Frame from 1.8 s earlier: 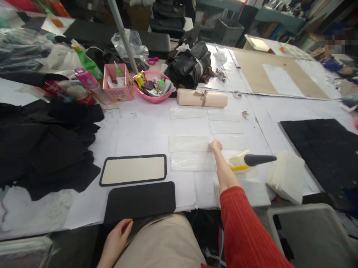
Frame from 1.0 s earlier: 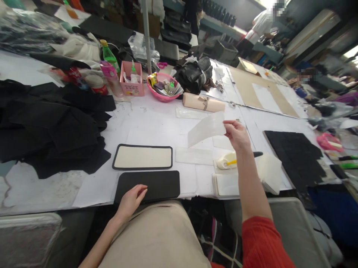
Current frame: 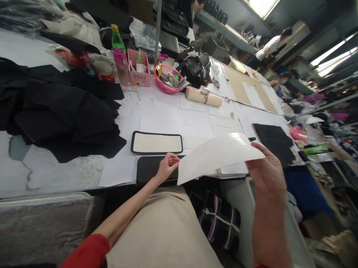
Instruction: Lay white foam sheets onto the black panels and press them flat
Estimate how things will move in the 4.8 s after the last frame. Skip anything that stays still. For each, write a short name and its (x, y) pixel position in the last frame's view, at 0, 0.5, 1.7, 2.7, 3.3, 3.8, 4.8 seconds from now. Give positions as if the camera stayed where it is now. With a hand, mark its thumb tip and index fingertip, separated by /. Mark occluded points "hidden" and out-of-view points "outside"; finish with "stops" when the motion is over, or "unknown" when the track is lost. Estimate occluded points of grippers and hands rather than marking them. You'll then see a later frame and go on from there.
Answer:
white foam sheet: (220, 154) (221, 150) (168, 171) (165, 167) stops
left hand: (180, 163)/(176, 159) (184, 166)/(181, 160) (142, 176)/(138, 180) (142, 173)/(138, 175) stops
right hand: (252, 149)/(253, 144) (252, 154)/(255, 149) (193, 165)/(194, 169) (188, 162)/(188, 164) stops

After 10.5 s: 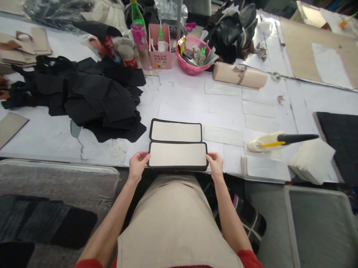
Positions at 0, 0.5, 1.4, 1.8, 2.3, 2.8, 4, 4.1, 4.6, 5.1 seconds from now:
white foam sheet: (178, 154) (175, 132) stops
white foam sheet: (224, 136) (224, 136) (224, 136) (223, 137) (226, 137) (237, 153) (224, 176) (222, 176) (192, 170) (179, 162)
black rounded panel: (178, 155) (175, 133) stops
left hand: (151, 154)/(148, 152) (152, 130)/(149, 128) (187, 145)/(187, 134) (187, 145)/(187, 134) (187, 145)/(187, 135) (192, 147)/(192, 140) (190, 162)/(188, 165) (187, 162)/(185, 165) (168, 163)/(165, 164) (157, 157)/(153, 159)
right hand: (206, 154)/(208, 154) (202, 137)/(203, 136) (211, 136)/(211, 138) (206, 132)/(208, 133) (211, 132)/(211, 133) (247, 151)/(247, 155) (258, 185)/(252, 178) (255, 183)/(251, 177) (224, 174)/(222, 178) (208, 162)/(207, 166)

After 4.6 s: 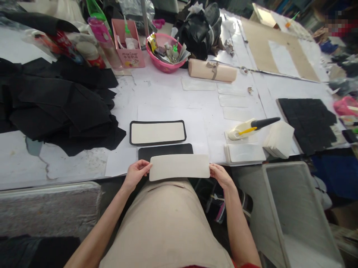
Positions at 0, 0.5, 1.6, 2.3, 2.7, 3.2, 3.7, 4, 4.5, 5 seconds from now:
white foam sheet: (180, 167) (167, 161) (166, 157) stops
left hand: (153, 165)/(150, 166) (142, 161)/(138, 163) (142, 156)/(139, 159) (142, 156)/(140, 159) (142, 155)/(140, 158) (142, 156)/(140, 159) (142, 155)/(140, 158) (142, 155)/(139, 158) (163, 160)/(164, 152) (167, 163)/(168, 150)
right hand: (209, 165)/(208, 169) (194, 156)/(194, 160) (192, 154)/(192, 157) (192, 154)/(192, 157) (192, 154)/(192, 157) (192, 154)/(192, 157) (192, 154)/(192, 156) (192, 154)/(193, 156) (173, 158)/(172, 149) (171, 159)/(172, 147)

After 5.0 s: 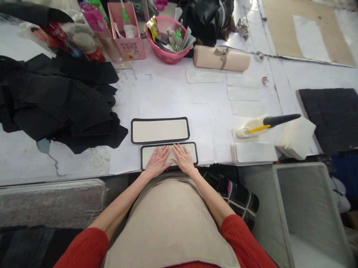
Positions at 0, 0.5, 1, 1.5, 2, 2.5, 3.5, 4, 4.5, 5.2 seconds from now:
white foam sheet: (169, 155) (170, 155) (169, 155) (168, 159) (168, 151) (160, 130) stops
white foam sheet: (244, 93) (244, 93) (244, 93) (244, 93) (244, 93) (244, 93) (244, 93) (247, 94) (257, 92) (247, 149)
black rounded panel: (169, 156) (169, 156) (169, 156) (168, 159) (168, 151) (160, 130) stops
left hand: (169, 162)/(170, 149) (159, 162)/(159, 149) (143, 163)/(142, 159) (145, 161)/(141, 160) (138, 154)/(133, 153) (133, 134)/(131, 132) unknown
right hand: (174, 158)/(174, 146) (184, 155)/(188, 143) (194, 156)/(197, 150) (196, 156)/(199, 152) (201, 149)/(205, 141) (193, 128)/(194, 126) (217, 95)/(215, 97) (231, 92)/(231, 93) (244, 84)/(244, 83) (283, 155)/(282, 156)

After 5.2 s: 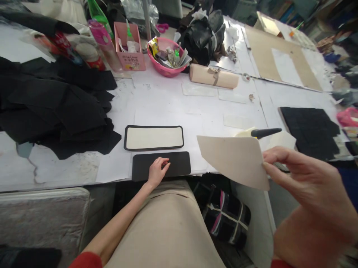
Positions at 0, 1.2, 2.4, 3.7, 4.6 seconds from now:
white foam sheet: (235, 158) (163, 167) (162, 165) stops
left hand: (170, 163)/(170, 160) (137, 173)/(133, 175) (137, 170)/(133, 173) (136, 170)/(134, 173) (135, 170)/(136, 167)
right hand: (263, 163)/(263, 164) (193, 165)/(192, 167) (190, 163)/(189, 163) (189, 163)/(189, 163) (189, 160)/(188, 156)

